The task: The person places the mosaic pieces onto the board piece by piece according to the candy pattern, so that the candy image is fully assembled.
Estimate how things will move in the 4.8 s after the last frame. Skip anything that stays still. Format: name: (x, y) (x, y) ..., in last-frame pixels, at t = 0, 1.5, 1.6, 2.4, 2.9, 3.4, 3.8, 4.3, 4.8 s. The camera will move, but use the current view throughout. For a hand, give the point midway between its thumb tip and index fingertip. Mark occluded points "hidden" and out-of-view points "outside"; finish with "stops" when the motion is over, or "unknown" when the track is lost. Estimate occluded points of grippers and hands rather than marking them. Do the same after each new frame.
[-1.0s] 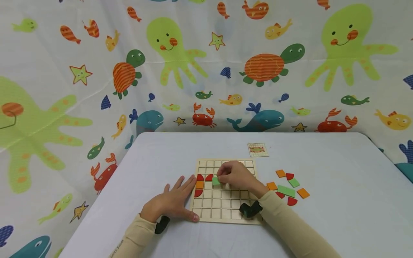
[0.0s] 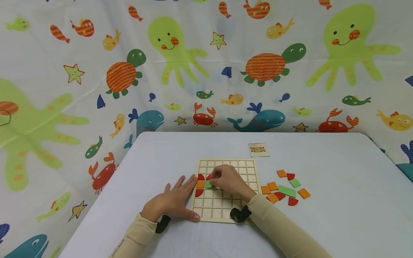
right hand: (207, 182) (220, 179) (225, 178) (261, 187) (273, 190) (289, 181) stops

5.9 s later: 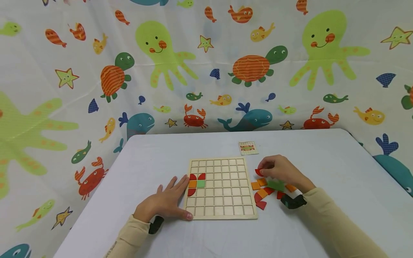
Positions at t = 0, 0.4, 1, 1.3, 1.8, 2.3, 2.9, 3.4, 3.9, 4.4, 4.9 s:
red quarter-circle tile: (259, 172) (246, 175) (228, 180) (220, 183) (211, 187) (199, 188) stops
right hand: (255, 173) (242, 176) (225, 180) (219, 183) (208, 186) (197, 187) (197, 188) (197, 188) (202, 186) (222, 182) (242, 183)

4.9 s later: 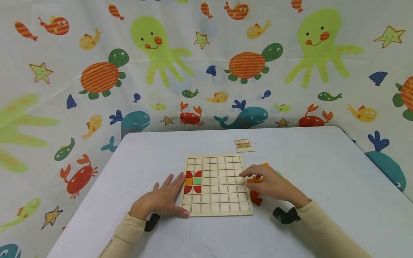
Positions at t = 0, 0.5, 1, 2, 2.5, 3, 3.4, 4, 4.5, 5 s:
orange square tile: (265, 165) hidden hidden (266, 167) (267, 169) (264, 168) (254, 166) (235, 165) (227, 166) (217, 167)
right hand: (240, 182) (248, 183) (255, 175) (262, 169) (263, 172) (260, 169) (250, 166) (232, 164) (224, 165) (213, 166)

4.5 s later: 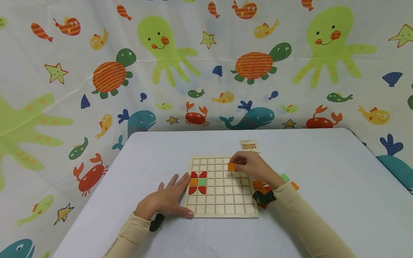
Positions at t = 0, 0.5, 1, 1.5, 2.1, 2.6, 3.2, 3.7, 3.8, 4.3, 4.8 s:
orange square tile: (232, 167) (221, 167) (215, 168) (212, 171) (210, 174) stops
right hand: (229, 166) (218, 167) (212, 168) (208, 170) (207, 173) (208, 174) (209, 171) (212, 170) (214, 169) (231, 167) (247, 168)

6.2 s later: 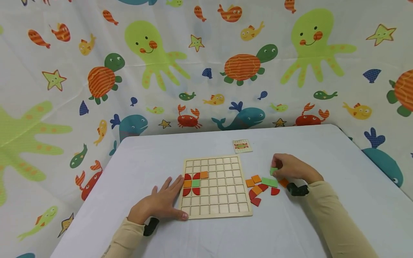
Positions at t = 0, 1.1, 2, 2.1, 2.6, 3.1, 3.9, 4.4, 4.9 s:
green square tile: (274, 171) (242, 167) (214, 168) (212, 169) (205, 174) (205, 180) stops
right hand: (270, 173) (239, 167) (212, 168) (209, 169) (203, 172) (203, 178) (201, 181) (201, 175) (202, 174)

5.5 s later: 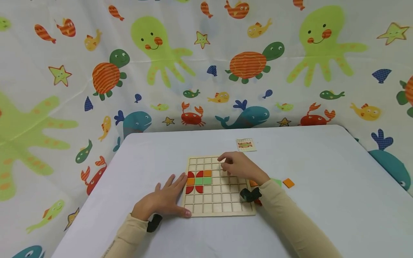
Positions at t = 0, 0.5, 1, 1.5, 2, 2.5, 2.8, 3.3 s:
orange square tile: (260, 178) (260, 178) (260, 178) (260, 178) (259, 178) (260, 177) (259, 176) (257, 170)
right hand: (216, 164) (229, 162) (244, 167) (250, 176) (253, 180) (252, 179) (253, 179) (251, 171)

